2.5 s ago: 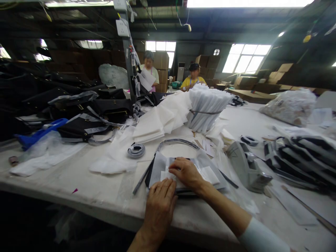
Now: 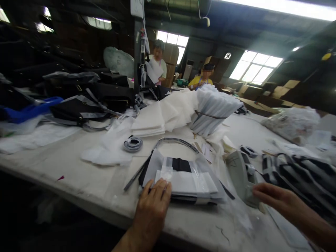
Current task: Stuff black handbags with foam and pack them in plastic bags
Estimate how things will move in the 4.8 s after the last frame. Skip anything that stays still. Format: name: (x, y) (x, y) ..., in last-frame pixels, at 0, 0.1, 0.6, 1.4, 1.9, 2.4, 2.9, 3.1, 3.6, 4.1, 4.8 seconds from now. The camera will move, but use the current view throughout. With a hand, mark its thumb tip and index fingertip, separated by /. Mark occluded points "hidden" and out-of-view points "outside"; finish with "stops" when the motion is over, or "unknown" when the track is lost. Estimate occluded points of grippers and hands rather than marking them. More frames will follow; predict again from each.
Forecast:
black handbag wrapped in foam and plastic: (181, 178) (181, 178) (181, 178) (181, 178) (178, 177) (174, 188) (177, 188) stops
coiled strap in plastic wrap: (133, 144) (133, 144) (133, 144) (133, 144) (133, 144) (133, 144) (133, 144) (135, 144) (157, 151) (179, 152) (183, 157)
left hand: (166, 194)/(172, 185) (167, 196)/(173, 186) (163, 197)/(172, 186) (167, 197)/(172, 185) (168, 175)/(169, 174) (165, 188)/(165, 188) (158, 174)/(163, 168) (131, 150)/(139, 146) (148, 145)/(157, 148) (157, 147)/(162, 141) (162, 151)/(165, 147)

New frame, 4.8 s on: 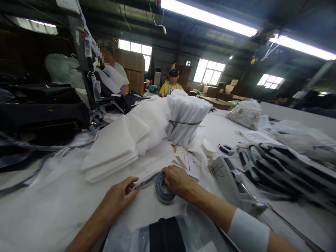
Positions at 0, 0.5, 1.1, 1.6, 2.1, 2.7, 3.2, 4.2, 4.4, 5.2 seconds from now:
right hand: (167, 180)/(164, 176) (167, 179)/(164, 174) (210, 165)/(207, 160) (208, 160)/(206, 160) (205, 158)/(206, 160) (171, 168)/(170, 165) (176, 158)/(170, 149) (172, 145)/(174, 144) unknown

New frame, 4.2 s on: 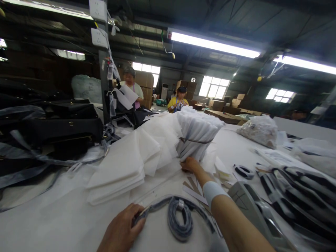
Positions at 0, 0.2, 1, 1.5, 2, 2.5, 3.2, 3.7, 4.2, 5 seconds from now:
brown and white hang tag with string: hidden hidden (183, 190) (153, 200) (158, 230) (138, 244) (132, 244) (143, 233) (137, 234) (146, 233)
left hand: (141, 220)/(146, 217) (141, 220)/(146, 217) (144, 214)/(149, 196) (146, 231)/(153, 216) (133, 213)/(134, 214) (137, 211)/(140, 210) (139, 213)/(140, 212) (131, 204)/(131, 202) (137, 213)/(137, 202) (134, 224)/(142, 217)

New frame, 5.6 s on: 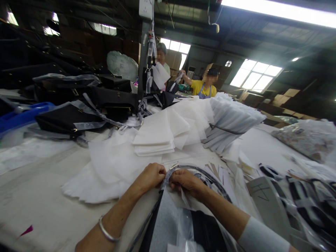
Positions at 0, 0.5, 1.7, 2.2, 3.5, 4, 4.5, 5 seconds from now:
black handbag wrapped in foam and plastic: (198, 229) (198, 228) (198, 226) (197, 227) (199, 227) (200, 228) (204, 241) (204, 239)
brown and white hang tag with string: (174, 186) (171, 185) (170, 182) (166, 184) (153, 174) (156, 183) (157, 189) (162, 182)
left hand: (165, 178)/(167, 182) (164, 172)/(162, 174) (168, 172)/(164, 174) (169, 170)/(165, 173) (147, 167)/(145, 168) (155, 181)/(155, 181) (166, 168)/(161, 185) (156, 155)/(153, 159)
right hand: (170, 180)/(171, 184) (174, 185)/(173, 177) (171, 172)/(171, 175) (164, 181)/(166, 174) (164, 175)/(166, 177) (164, 180)/(166, 178) (195, 170)/(193, 171) (203, 179)/(201, 175)

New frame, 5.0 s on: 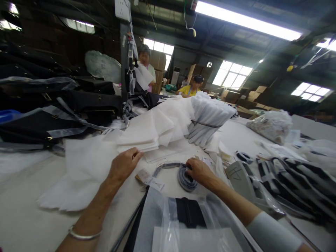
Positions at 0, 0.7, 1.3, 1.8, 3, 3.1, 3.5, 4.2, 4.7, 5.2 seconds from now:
black handbag wrapped in foam and plastic: (191, 224) (189, 223) (184, 219) (186, 219) (188, 215) stops
coiled strap in plastic wrap: (187, 178) (174, 176) (173, 174) (173, 175) (172, 175) (172, 176) (172, 176) (172, 177) (172, 171) (172, 172)
cardboard strip: hidden hidden hidden hidden (194, 161) (194, 161) (194, 161) (203, 153) (174, 166) (176, 174)
left hand: (142, 154)/(139, 160) (154, 180)/(162, 166) (168, 171)/(167, 164) (171, 169)/(168, 168) (169, 168)/(168, 165) (169, 167)/(168, 166) (170, 167)/(168, 166) (168, 169)/(168, 165) (167, 165)/(167, 164) (167, 165)/(168, 163)
right hand: (189, 171)/(186, 168) (174, 170)/(170, 161) (173, 168)/(169, 164) (173, 169)/(167, 159) unknown

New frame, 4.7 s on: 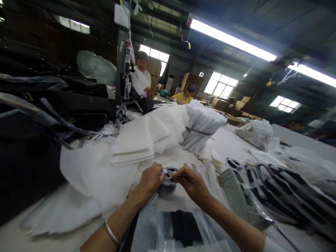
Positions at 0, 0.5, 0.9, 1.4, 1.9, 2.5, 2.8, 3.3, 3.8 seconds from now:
coiled strap in plastic wrap: (167, 181) (167, 182) (166, 188) stops
cardboard strip: (171, 177) (173, 185) (167, 172) (182, 168) (181, 167) (176, 175) (178, 170) (177, 171) (178, 174)
left hand: (161, 174)/(162, 172) (162, 174)/(163, 172) (166, 173)/(171, 168) (173, 175)/(171, 183) (172, 176)/(170, 182) (175, 176)/(177, 182) (176, 175)/(179, 177) (175, 174)/(178, 171) (177, 175)/(178, 178)
right hand: (175, 176)/(176, 177) (175, 184)/(172, 187) (169, 177)/(169, 180) (175, 171)/(175, 174) (187, 158)/(182, 164) (177, 176)/(174, 173) (177, 174)/(178, 167) (181, 168)/(177, 167) (175, 178)/(173, 167)

